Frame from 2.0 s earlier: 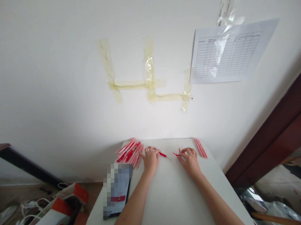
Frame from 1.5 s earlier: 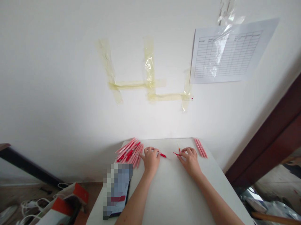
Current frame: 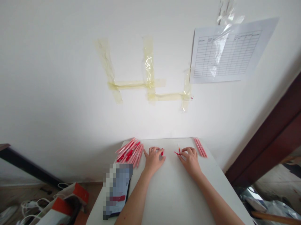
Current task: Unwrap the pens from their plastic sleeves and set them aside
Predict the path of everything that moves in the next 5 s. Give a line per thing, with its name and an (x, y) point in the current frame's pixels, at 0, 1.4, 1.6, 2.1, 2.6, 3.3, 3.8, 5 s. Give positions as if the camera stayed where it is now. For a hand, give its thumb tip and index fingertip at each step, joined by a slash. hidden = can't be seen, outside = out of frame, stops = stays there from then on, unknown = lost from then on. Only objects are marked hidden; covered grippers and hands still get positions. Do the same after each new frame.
left hand: (164, 158)/(165, 151) (164, 155)/(164, 150) (166, 156)/(167, 151) (167, 157)/(168, 156) stops

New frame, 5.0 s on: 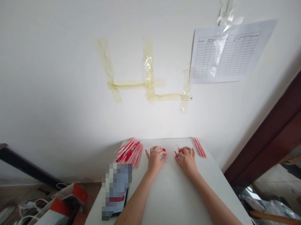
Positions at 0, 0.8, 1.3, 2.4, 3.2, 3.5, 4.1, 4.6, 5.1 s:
right hand: (177, 156)/(176, 157) (177, 156)/(176, 157) (177, 155)/(176, 156) (183, 153)/(182, 154) (183, 153)/(182, 155) (182, 153)/(181, 154) (175, 158)/(174, 159) (174, 158)/(173, 158) (181, 153)/(182, 156)

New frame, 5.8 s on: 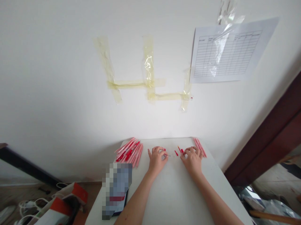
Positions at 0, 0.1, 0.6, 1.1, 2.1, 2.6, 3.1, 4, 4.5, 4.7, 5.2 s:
thin red ink refill: (180, 149) (181, 148) (183, 149) (184, 148) (182, 148) (182, 149) (180, 152) (177, 152) (176, 153) (174, 154) (173, 156)
right hand: (183, 153)/(184, 156) (184, 153)/(184, 155) (187, 152)/(187, 154) (189, 152)/(187, 149) (182, 152)/(186, 139) (184, 153)/(183, 141) (182, 151)/(186, 142) (183, 149)/(188, 147) (182, 150)/(188, 146) (180, 150)/(186, 147) (178, 152)/(185, 145)

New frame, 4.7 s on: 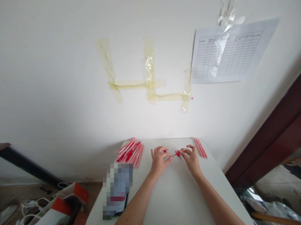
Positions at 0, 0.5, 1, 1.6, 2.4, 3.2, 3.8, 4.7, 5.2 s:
thin red ink refill: (175, 155) (173, 157) (173, 159) (172, 159) (163, 145) (161, 144) (161, 144) (165, 146) (163, 147)
clear pen barrel with red grip: (179, 154) (179, 154) (179, 154) (179, 154) (178, 154) (171, 155) (170, 155) (172, 157) (170, 157)
left hand: (171, 158)/(172, 158) (171, 158)/(172, 158) (174, 162)/(175, 161) (174, 161)/(174, 161) (163, 151)/(164, 150) (163, 149)/(163, 149) (164, 148)/(164, 149) (169, 151)/(169, 150) (166, 149)/(167, 148)
right hand: (181, 151)/(187, 147) (179, 153)/(185, 146) (177, 153)/(181, 150) (175, 155)/(177, 150) (179, 155)/(181, 159) (175, 158)/(174, 158) (174, 158)/(174, 156) (173, 160)/(174, 160) (173, 161)/(173, 161)

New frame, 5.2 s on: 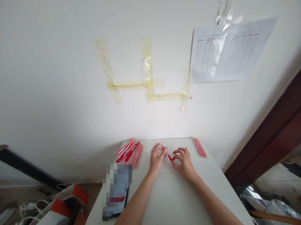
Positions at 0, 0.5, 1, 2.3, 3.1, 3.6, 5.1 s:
thin red ink refill: (163, 147) (167, 149) (169, 152) (171, 154) (184, 150) (184, 151) hidden
clear pen barrel with red grip: (170, 157) (171, 156) (171, 157) (172, 156) (185, 151) stops
left hand: (165, 149)/(166, 148) (168, 151)/(168, 148) (169, 153)/(169, 152) (167, 151)/(166, 144) (164, 155)/(165, 148) (164, 155)/(165, 149) (169, 159)/(171, 153)
right hand: (172, 161)/(173, 161) (173, 160)/(174, 159) (172, 160)/(172, 157) (173, 160)/(173, 160) (185, 152)/(188, 156) (185, 152)/(188, 156) (178, 155)/(177, 155)

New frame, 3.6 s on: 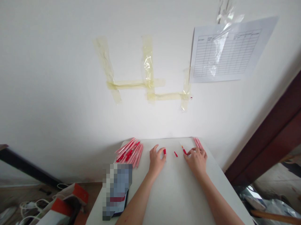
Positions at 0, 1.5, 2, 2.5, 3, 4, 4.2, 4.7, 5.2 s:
left hand: (164, 155)/(165, 149) (169, 159)/(171, 153) (168, 159)/(169, 158) (167, 158)/(168, 157) (167, 157)/(169, 157) (170, 159)/(171, 158) (171, 158)/(171, 158) (160, 159)/(166, 156) (166, 159)/(167, 157)
right hand: (185, 152)/(188, 156) (178, 154)/(177, 155) (179, 154)/(178, 155) (177, 156)/(176, 156) (177, 157)/(176, 156) (175, 159)/(173, 158) (175, 159)/(173, 159) (178, 156)/(177, 156) (178, 157)/(177, 156)

